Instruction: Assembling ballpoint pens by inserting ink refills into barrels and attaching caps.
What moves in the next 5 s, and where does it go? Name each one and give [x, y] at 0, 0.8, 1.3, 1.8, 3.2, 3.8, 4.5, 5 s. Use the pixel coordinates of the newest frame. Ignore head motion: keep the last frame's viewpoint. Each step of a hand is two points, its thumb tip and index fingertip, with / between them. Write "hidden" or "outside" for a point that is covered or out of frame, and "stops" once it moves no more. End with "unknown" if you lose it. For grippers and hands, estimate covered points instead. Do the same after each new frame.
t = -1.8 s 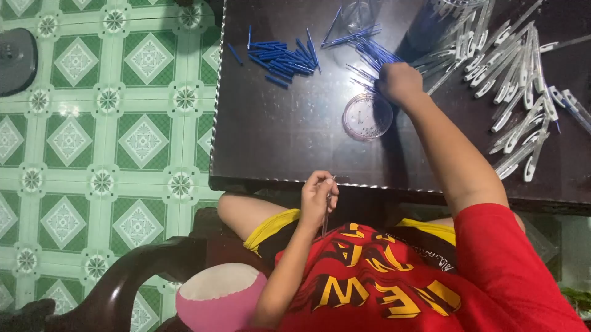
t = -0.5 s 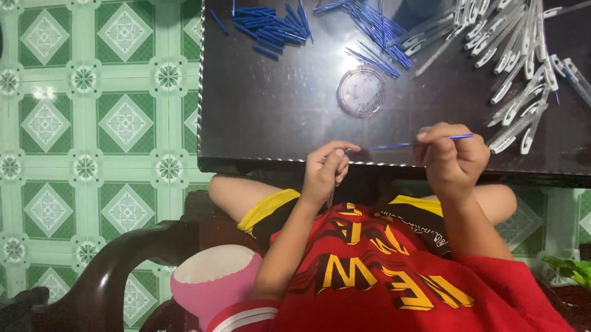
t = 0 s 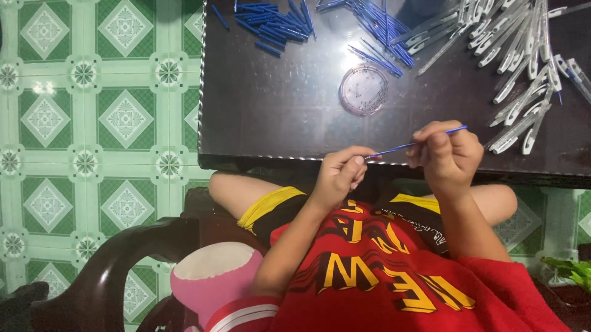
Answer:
clear pen barrel with white clip: [342, 179] [355, 166] [312, 195] [269, 209] hidden hidden [358, 201] [364, 190]
thin blue ink refill: [416, 143] [368, 151] [324, 153] [258, 163] [386, 150] [381, 167] hidden hidden
blue plastic pen cap tube: hidden hidden hidden hidden [456, 106] [427, 139] [402, 147] [386, 162]
left hand: [362, 159]/[376, 157] [355, 168]/[357, 180] [319, 167]/[326, 176] [260, 174]/[265, 183] [367, 159]/[372, 166] [374, 170]/[374, 184] [363, 163]/[381, 160] [376, 147]/[405, 128]
right hand: [436, 135]/[419, 138] [360, 154]/[366, 167] [344, 97]/[348, 94] [300, 43]/[298, 33] [437, 126]/[437, 103] [410, 155]/[404, 145] [387, 167]/[411, 114] [409, 162]/[389, 140]

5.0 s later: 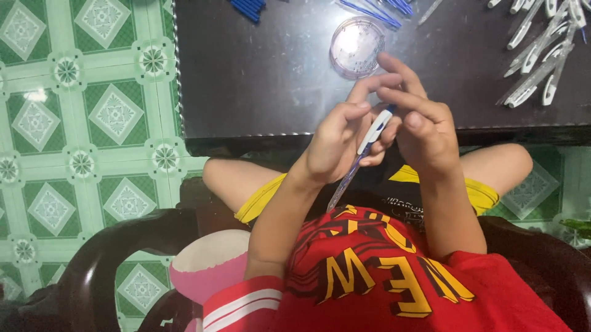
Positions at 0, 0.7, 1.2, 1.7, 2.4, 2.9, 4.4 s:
clear pen barrel with white clip: [360, 159] [356, 162] [380, 122] outside outside outside hidden
blue plastic pen cap tube: [381, 122] [378, 133] [371, 107] hidden hidden hidden hidden
left hand: [368, 104]/[401, 81] [370, 156]/[384, 120] [379, 107]/[368, 97] outside outside unknown
right hand: [406, 118]/[383, 96] [377, 140]/[384, 121] [397, 136]/[389, 131] [414, 88]/[420, 79] [416, 83]/[419, 78] [420, 80]/[425, 78] [432, 76]/[434, 70]

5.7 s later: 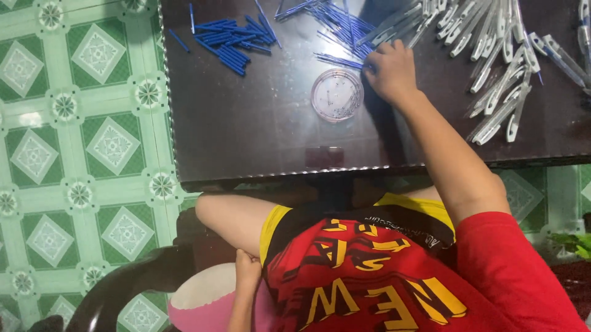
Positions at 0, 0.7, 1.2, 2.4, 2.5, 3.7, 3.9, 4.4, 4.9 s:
clear pen barrel with white clip: hidden hidden hidden [229, 266] [227, 242] [302, 139] [312, 132] [303, 88] [293, 116]
left hand: [255, 253]/[256, 255] [245, 223]/[239, 217] [245, 210]/[246, 208] [238, 251]/[245, 261] [239, 239]/[241, 241] [323, 150]/[321, 142] [332, 143]/[331, 139] [330, 104]/[317, 95] [305, 120]/[296, 111]
right hand: [365, 66]/[369, 63] [380, 45]/[391, 44] [402, 50]/[403, 47] [341, 177]/[344, 179] [354, 159]/[356, 160] [335, 163]/[334, 143] [347, 155]/[338, 133] [364, 138]/[364, 130] [342, 99]/[345, 92]

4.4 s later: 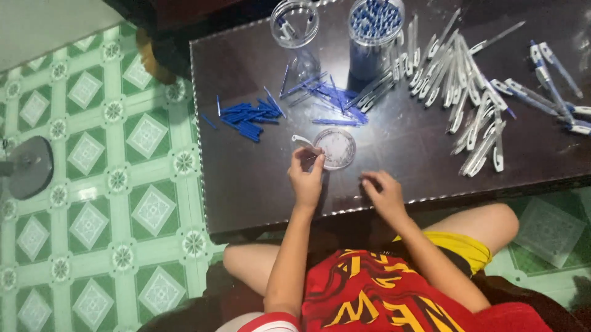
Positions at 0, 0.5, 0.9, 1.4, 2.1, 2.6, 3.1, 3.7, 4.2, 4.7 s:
clear pen barrel with white clip: [307, 145] [301, 167] [309, 161] [316, 161] [312, 165] [314, 165] [316, 169] [316, 168] [326, 164] [317, 166]
left hand: [325, 156]/[313, 150] [308, 171]/[300, 165] [302, 177]/[301, 174] [311, 180]/[306, 169] [308, 175]/[306, 171] [310, 176]/[308, 171] [312, 178]/[310, 173] [312, 177]/[310, 172] [315, 177]/[313, 171] [311, 168]/[310, 161]
right hand: [362, 180]/[361, 174] [339, 151]/[341, 144] [331, 153]/[332, 144] [331, 150]/[334, 147] [332, 142]/[330, 134] [323, 146]/[321, 142] [325, 148]/[325, 147] [323, 146]/[324, 143] [329, 146]/[329, 144] unknown

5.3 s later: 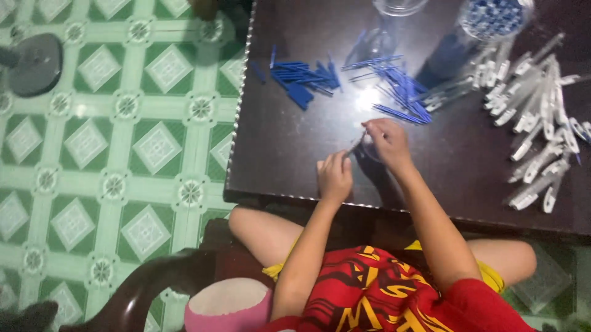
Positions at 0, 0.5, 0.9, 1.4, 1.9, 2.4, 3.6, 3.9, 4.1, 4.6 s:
clear pen barrel with white clip: [354, 148] [345, 151] [344, 150] [345, 149] [351, 147] [353, 148] [395, 217] [391, 232] [393, 230] hidden
thin blue ink refill: hidden hidden hidden [385, 125] [388, 117] [373, 128] [396, 172] [385, 188] [390, 187] [373, 168]
left hand: [350, 159]/[348, 152] [345, 157]/[343, 151] [344, 159]/[341, 152] [345, 158]/[343, 151] [347, 156]/[346, 149] [348, 157]/[348, 149] [293, 106]/[278, 87] [311, 107]/[288, 86] [308, 108]/[288, 89] [296, 141]/[329, 142]
right hand: [370, 121]/[367, 127] [395, 110]/[396, 106] [404, 96]/[404, 94] [382, 124]/[376, 125] [382, 113]/[374, 118] [387, 106]/[378, 113] [398, 182]/[381, 183] [388, 201]/[373, 195] [391, 200]/[384, 192] [381, 177]/[373, 177]

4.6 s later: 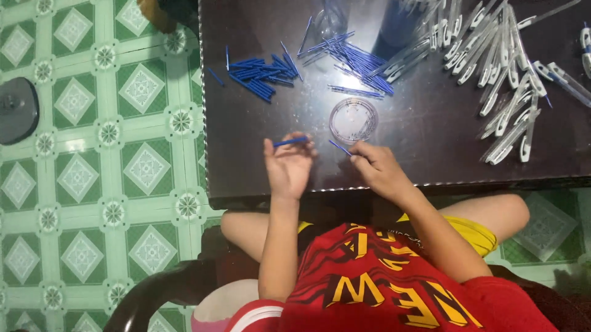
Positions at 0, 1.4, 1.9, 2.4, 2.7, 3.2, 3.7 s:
clear pen barrel with white clip: hidden [369, 155] [392, 180] [393, 180] [392, 184] [392, 182] [385, 183]
blue plastic pen cap tube: [290, 141] [313, 136] [341, 132] [356, 130] [356, 138] [367, 147] hidden
left hand: [263, 138]/[297, 132] [286, 123]/[316, 132] [323, 103]/[338, 127] [342, 96]/[352, 124] [352, 109]/[354, 136] [363, 130]/[381, 140] [365, 132]/[391, 127]
right hand: [353, 157]/[346, 159] [360, 150]/[353, 156] [361, 146]/[355, 159] [380, 146]/[354, 147] [377, 165]/[348, 138] [375, 161]/[384, 144] [371, 157]/[391, 154]

